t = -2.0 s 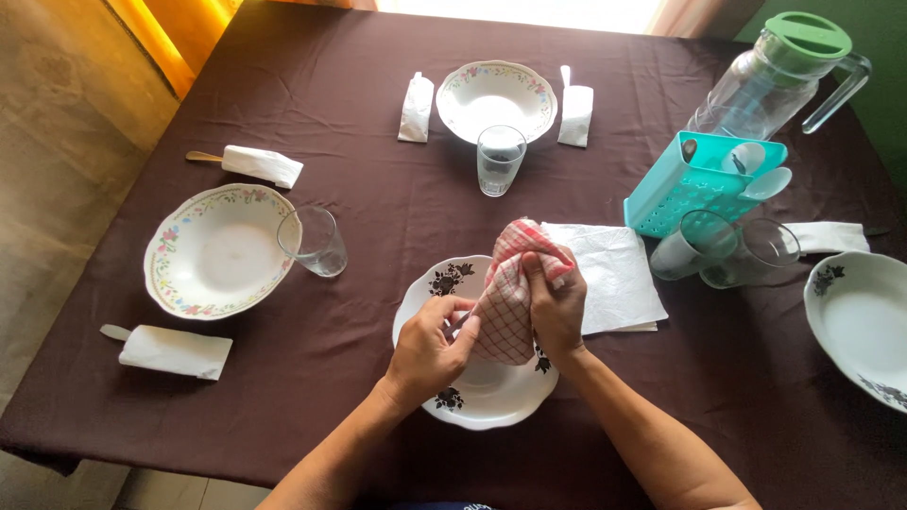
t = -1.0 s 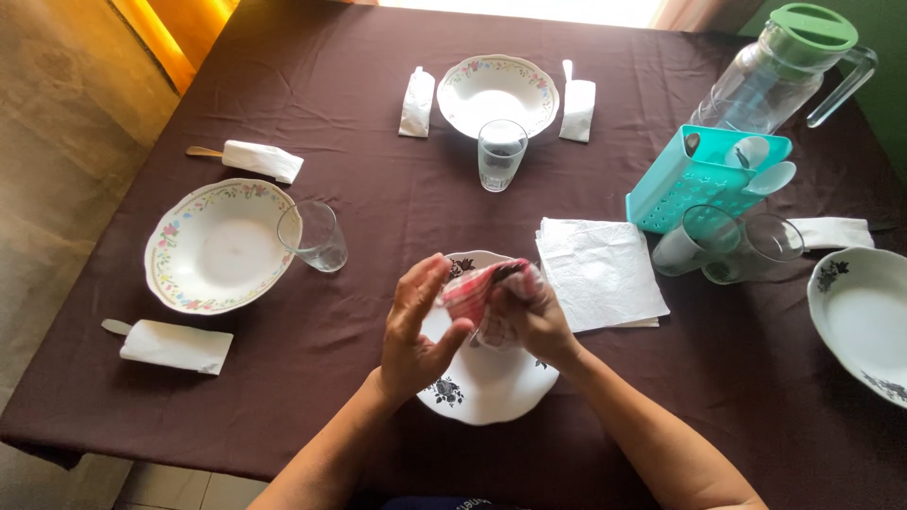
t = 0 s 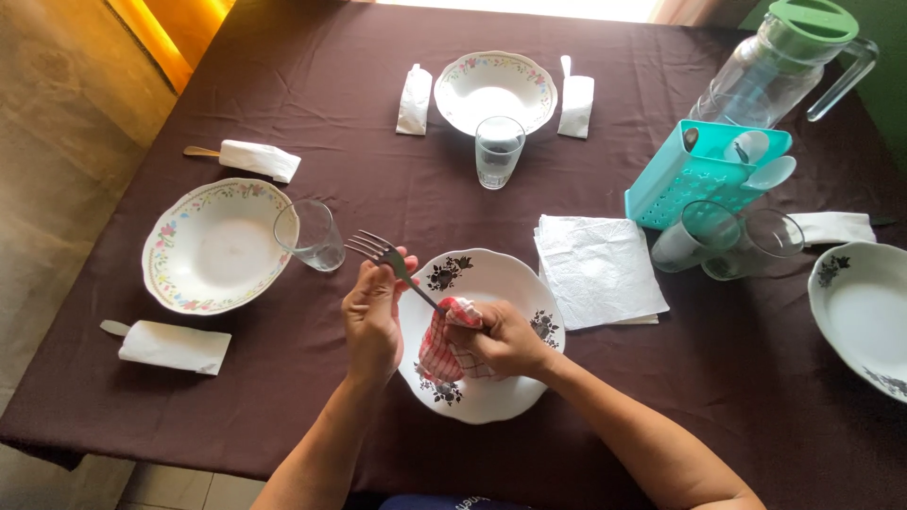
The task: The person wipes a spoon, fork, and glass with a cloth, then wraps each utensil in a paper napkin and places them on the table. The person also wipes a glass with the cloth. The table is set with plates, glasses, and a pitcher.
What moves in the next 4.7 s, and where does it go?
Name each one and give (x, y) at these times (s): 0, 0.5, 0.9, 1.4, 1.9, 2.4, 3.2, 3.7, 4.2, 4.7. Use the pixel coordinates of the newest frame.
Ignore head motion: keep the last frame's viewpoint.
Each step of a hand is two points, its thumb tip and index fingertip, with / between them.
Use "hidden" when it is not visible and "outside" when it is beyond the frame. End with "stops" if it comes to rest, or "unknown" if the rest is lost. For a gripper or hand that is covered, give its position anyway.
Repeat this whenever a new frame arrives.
red and white checkered cloth: (451, 344) (452, 334) (453, 332) (484, 293) (489, 291) (486, 288) (480, 291) (485, 304) (462, 348) (458, 355)
metal fork: (410, 280) (420, 263) (406, 267) (435, 265) (446, 288) (457, 312) (452, 269) (495, 284) (444, 300) (409, 298)
left hand: (384, 271)/(409, 264) (431, 283)/(447, 281) (408, 272)/(428, 269) (428, 290)/(437, 278) (459, 311)/(466, 301) (472, 324)/(465, 304) (428, 306)/(441, 276) (440, 303)/(441, 282) (442, 301)/(461, 281) (374, 269)/(401, 257)
right hand: (444, 332)/(461, 347) (450, 319)/(457, 333) (449, 316)/(431, 287) (494, 267)/(480, 289) (483, 266)/(490, 265) (482, 263)/(491, 263) (492, 259)/(493, 272) (500, 255)/(495, 262) (445, 327)/(456, 344) (438, 334)/(452, 349)

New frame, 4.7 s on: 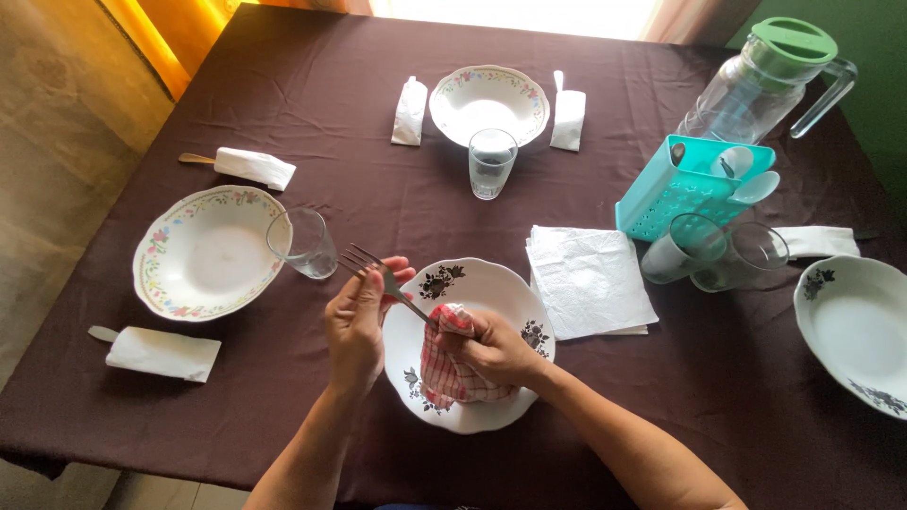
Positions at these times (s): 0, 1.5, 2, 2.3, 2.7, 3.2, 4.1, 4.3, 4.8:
red and white checkered cloth: (453, 358) (471, 310) (486, 295) (470, 305) (461, 329) (458, 348) stops
metal fork: (405, 302) hidden (446, 306) (433, 273) (466, 275) (458, 297) (393, 294) (407, 280) (388, 274)
left hand: (371, 274)/(398, 262) (448, 318)/(454, 309) (427, 323)/(442, 313) (432, 293)/(435, 272) (457, 309)/(463, 287) (434, 318)/(426, 264) (365, 275)/(397, 266) (409, 289)/(426, 282) (392, 273)/(407, 264)
right hand: (434, 338)/(448, 353) (468, 281)/(469, 281) (498, 254)/(505, 272) (481, 270)/(481, 279) (454, 296)/(452, 307) (436, 315)/(434, 307) (439, 324)/(439, 337) (447, 318)/(444, 328) (443, 315)/(444, 323)

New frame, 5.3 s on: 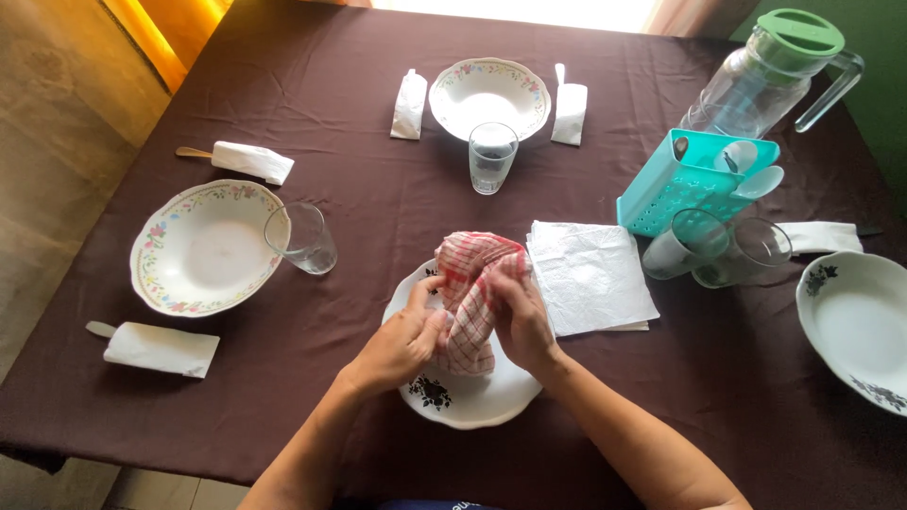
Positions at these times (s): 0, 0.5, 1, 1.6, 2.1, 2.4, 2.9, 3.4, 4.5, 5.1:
red and white checkered cloth: (473, 295) (484, 294) (467, 292) (473, 308) (453, 336) (442, 344) (446, 337) (448, 353) (476, 301) (471, 303)
metal fork: (419, 289) (448, 306) (463, 267) (495, 270) (438, 305) (397, 292) (413, 293) (403, 291) (448, 324) (444, 322)
left hand: (444, 313)/(450, 277) (432, 317)/(423, 256) (433, 303)/(446, 290) (436, 304)/(429, 266) (443, 315)/(452, 309) (380, 277)/(397, 270) (413, 288)/(423, 302) (390, 280)/(417, 279) (453, 335)/(459, 317) (446, 329)/(454, 315)
right hand: (493, 278)/(489, 290) (493, 256)/(495, 259) (491, 261)/(480, 283) (486, 284)/(471, 278) (435, 342)/(436, 340) (426, 332)/(432, 344) (441, 322)/(438, 331) (436, 330)/(448, 347) (476, 282)/(481, 273) (475, 271)/(480, 280)

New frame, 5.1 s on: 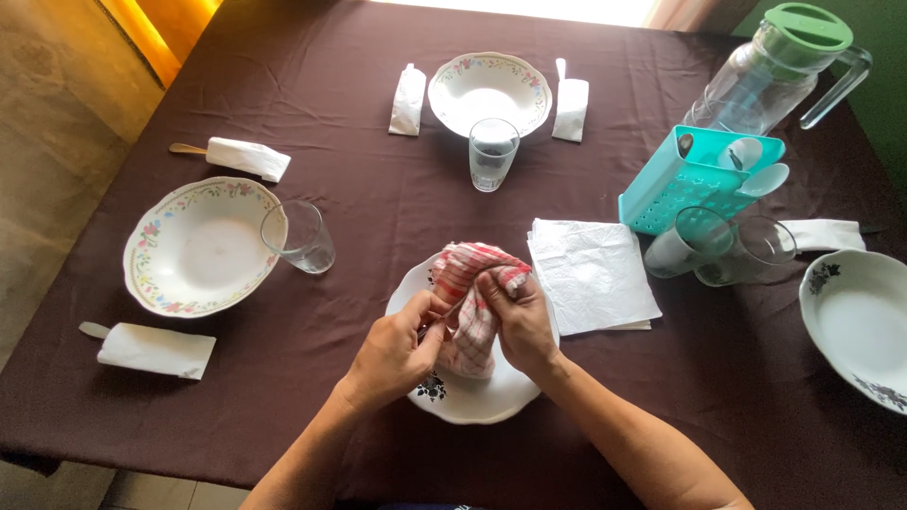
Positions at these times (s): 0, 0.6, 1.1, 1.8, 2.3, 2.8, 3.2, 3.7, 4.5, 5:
red and white checkered cloth: (471, 300) (490, 286) (477, 306) (430, 351) (436, 348) (493, 330) stops
metal fork: (442, 319) (427, 285) (495, 274) (407, 304) (306, 296) (455, 280) (520, 249) (588, 250) (614, 268) (610, 247)
white paper napkin: (594, 273) (594, 273) (594, 273) (594, 273) (594, 273) (594, 273) (594, 273) (594, 273) (606, 274) (594, 228)
left hand: (444, 326)/(453, 312) (410, 304)/(424, 287) (438, 305)/(429, 276) (401, 294)/(422, 300) (271, 265)/(289, 258) (445, 270)/(460, 253) (477, 266)/(464, 214) (543, 232)/(549, 221) (573, 259)/(558, 235) (581, 214)/(580, 211)
right hand: (474, 268)/(479, 277) (507, 247)/(509, 277) (480, 278)/(481, 300) (424, 341)/(429, 350) (432, 342)/(427, 274) (451, 305)/(448, 256) (525, 256)/(510, 239) (589, 259)/(579, 235) (612, 270)/(605, 254) (611, 252)/(610, 234)

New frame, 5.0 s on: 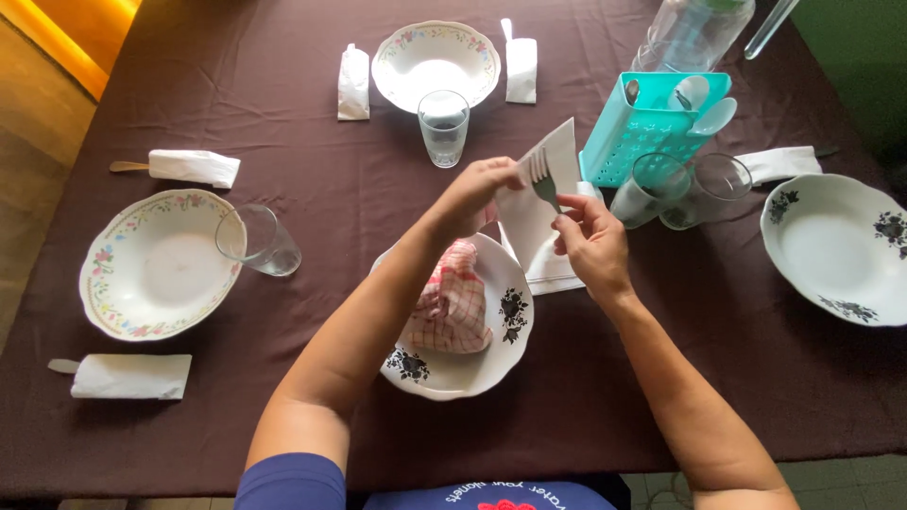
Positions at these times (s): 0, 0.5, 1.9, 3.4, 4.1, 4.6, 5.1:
metal fork: (560, 213) (493, 196) (433, 259) (422, 301) (434, 294) (430, 289) (427, 290)
white paper napkin: (537, 195) (445, 169) (373, 195) (384, 214) (383, 240) (382, 236) (387, 233)
left hand: (526, 182)/(526, 179) (400, 147)/(430, 156) (350, 205)/(360, 193) (363, 199)/(365, 200) (366, 210)/(374, 212) (376, 212)/(378, 213) (376, 207)/(377, 209)
right hand: (561, 217)/(558, 198) (491, 200)/(485, 166) (402, 247)/(421, 208) (410, 285)/(413, 267) (435, 272)/(393, 239) (425, 283)/(387, 250) (412, 260)/(408, 220)

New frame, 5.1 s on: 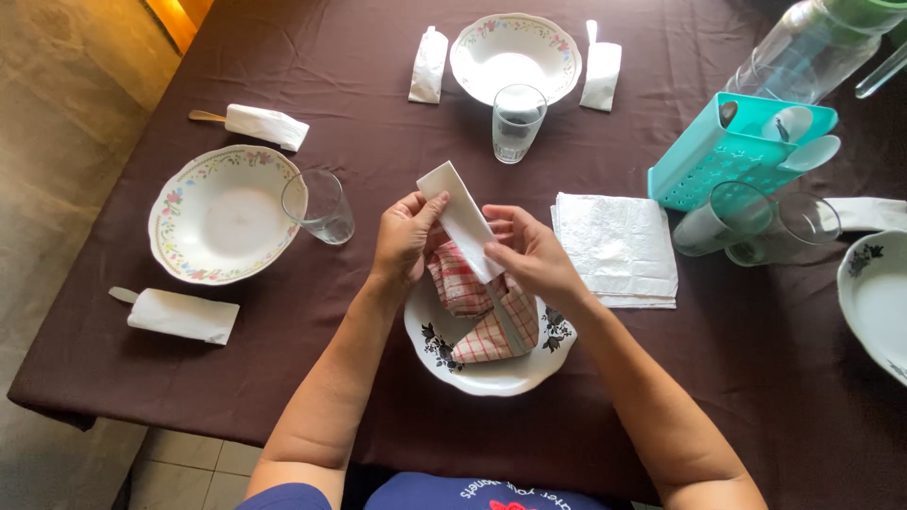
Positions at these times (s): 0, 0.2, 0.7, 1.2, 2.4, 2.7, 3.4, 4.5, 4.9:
metal fork: (489, 283) (490, 287) (485, 290) (483, 293) (478, 292) (479, 292) (483, 297) (513, 203) (513, 157)
white paper napkin: (462, 221) (469, 226) (475, 229) (472, 231) (474, 242) (475, 243) (479, 249) (490, 221) (504, 201)
left hand: (449, 193)/(449, 196) (455, 195)/(453, 197) (461, 199)/(460, 196) (461, 198)/(456, 194) (461, 205)/(448, 195) (466, 210)/(462, 205) (474, 213)/(466, 220) (462, 219)/(469, 212) (494, 238)/(499, 209)
right hand: (482, 252)/(481, 211) (482, 210)/(476, 195) (472, 187)/(470, 181) (469, 196)/(468, 184) (462, 202)/(463, 173) (463, 193)/(465, 194) (452, 198)/(460, 197) (473, 239)/(483, 233) (491, 228)/(484, 217)

